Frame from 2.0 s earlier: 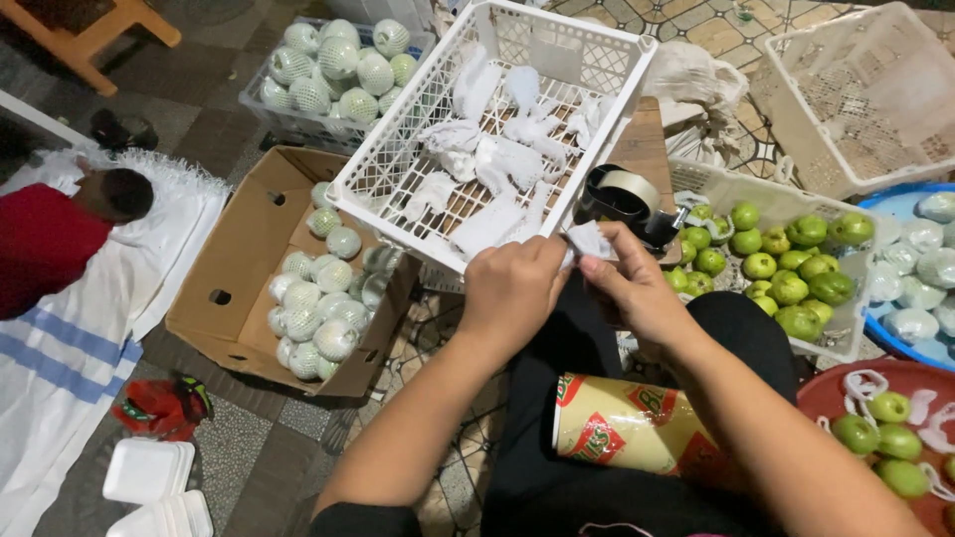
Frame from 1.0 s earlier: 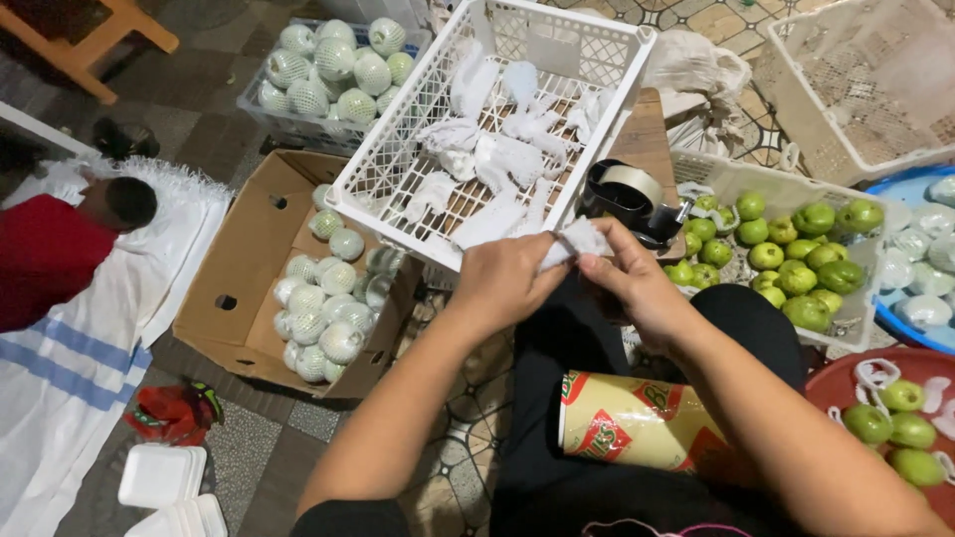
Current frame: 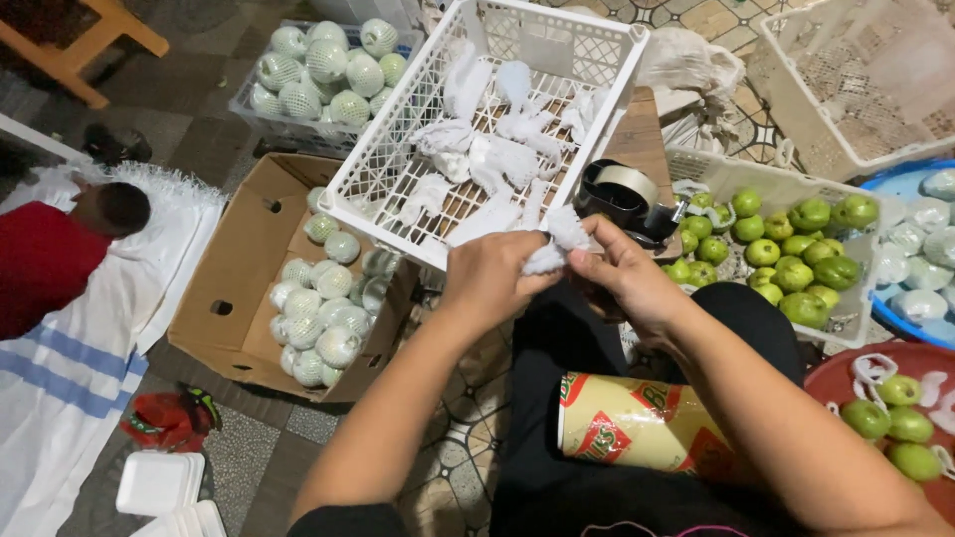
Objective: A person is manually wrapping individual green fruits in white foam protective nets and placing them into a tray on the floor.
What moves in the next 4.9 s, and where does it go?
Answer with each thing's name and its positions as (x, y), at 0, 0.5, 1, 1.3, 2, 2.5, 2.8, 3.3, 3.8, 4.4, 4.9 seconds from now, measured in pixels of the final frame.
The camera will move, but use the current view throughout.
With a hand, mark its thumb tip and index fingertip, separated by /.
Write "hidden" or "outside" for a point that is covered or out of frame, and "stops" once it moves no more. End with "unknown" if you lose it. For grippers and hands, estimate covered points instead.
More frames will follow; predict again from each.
blue utility knife: hidden hidden (606, 223) (589, 186) (625, 173) (690, 251) (681, 275) (637, 301) hidden hidden (665, 362)
white foam net piece: (555, 243) (523, 228) (477, 229) stops
white foam net sleeve: (466, 81) (466, 81) (466, 81) (460, 69) (560, 179) (598, 272) (601, 271) (581, 252) (589, 298) (612, 282) (614, 280)
left hand: (557, 272)/(540, 248) (522, 253)/(517, 223) (470, 158)/(448, 146) (469, 101)/(456, 89) (562, 201)/(546, 180) (584, 261)/(557, 220) (596, 263)/(577, 255) (609, 276)/(585, 237) (585, 316)/(591, 295) (590, 291)/(580, 299) (592, 307)/(583, 295)
right hand: (575, 249)/(574, 235) (552, 234)/(547, 218) (544, 144)/(553, 146) (598, 184)/(573, 178) (584, 185)/(594, 156) (645, 256)/(645, 246) (626, 275)/(647, 256) (615, 310)/(600, 258) (626, 299)/(604, 261) (624, 299)/(616, 267) (627, 290)/(620, 267)

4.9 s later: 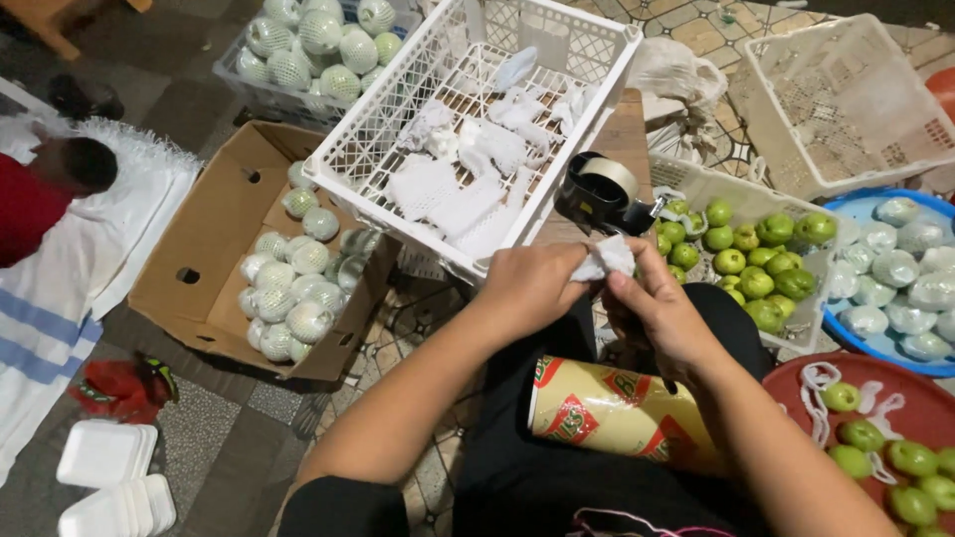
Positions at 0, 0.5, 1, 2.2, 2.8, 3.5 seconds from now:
blue utility knife: (645, 340) (652, 343) (650, 339) hidden (680, 77) (645, 182)
white foam net sleeve: (601, 261) (597, 262) (600, 265) (548, 292) (451, 301) (576, 408)
left hand: (577, 288)/(569, 276) (576, 287)/(575, 267) (579, 285)/(578, 270) (529, 294)/(548, 281) (434, 275)/(446, 242) (551, 416)/(561, 408)
right hand: (613, 272)/(608, 249) (616, 273)/(609, 252) (619, 273)/(616, 252) (559, 250)/(560, 246) (659, 123)/(666, 96) (648, 212)/(647, 183)

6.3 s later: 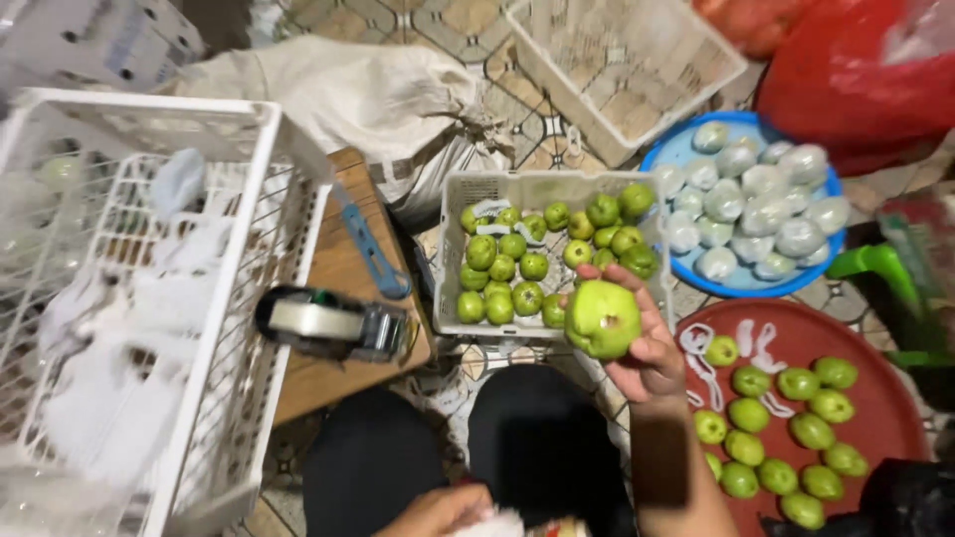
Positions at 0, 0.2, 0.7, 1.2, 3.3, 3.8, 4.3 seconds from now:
white foam net sleeve: (489, 525) outside outside outside hidden hidden (431, 497)
green guava with brown blemish: (603, 318) (642, 448) outside (814, 504) (677, 380) hidden hidden
green guava: (555, 310) (555, 310) (555, 310) (555, 310) (555, 310) (574, 230) (511, 224)
left hand: (474, 525)/(477, 520) outside outside outside unknown
right hand: (632, 350)/(609, 268) (698, 497)/(637, 371) outside/(717, 480) outside/(820, 448) (679, 372)/(722, 365) (547, 251)/(573, 251) (541, 264)/(533, 221)

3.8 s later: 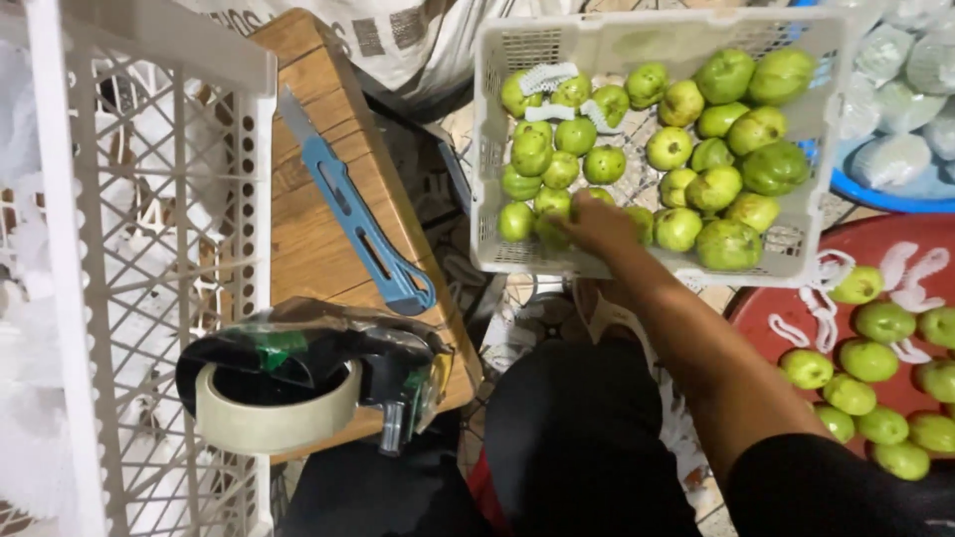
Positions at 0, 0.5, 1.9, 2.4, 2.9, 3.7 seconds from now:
green guava: (591, 209) (547, 241) outside outside outside outside
right hand: (546, 223)/(575, 214) (561, 288)/(541, 216) outside outside outside outside

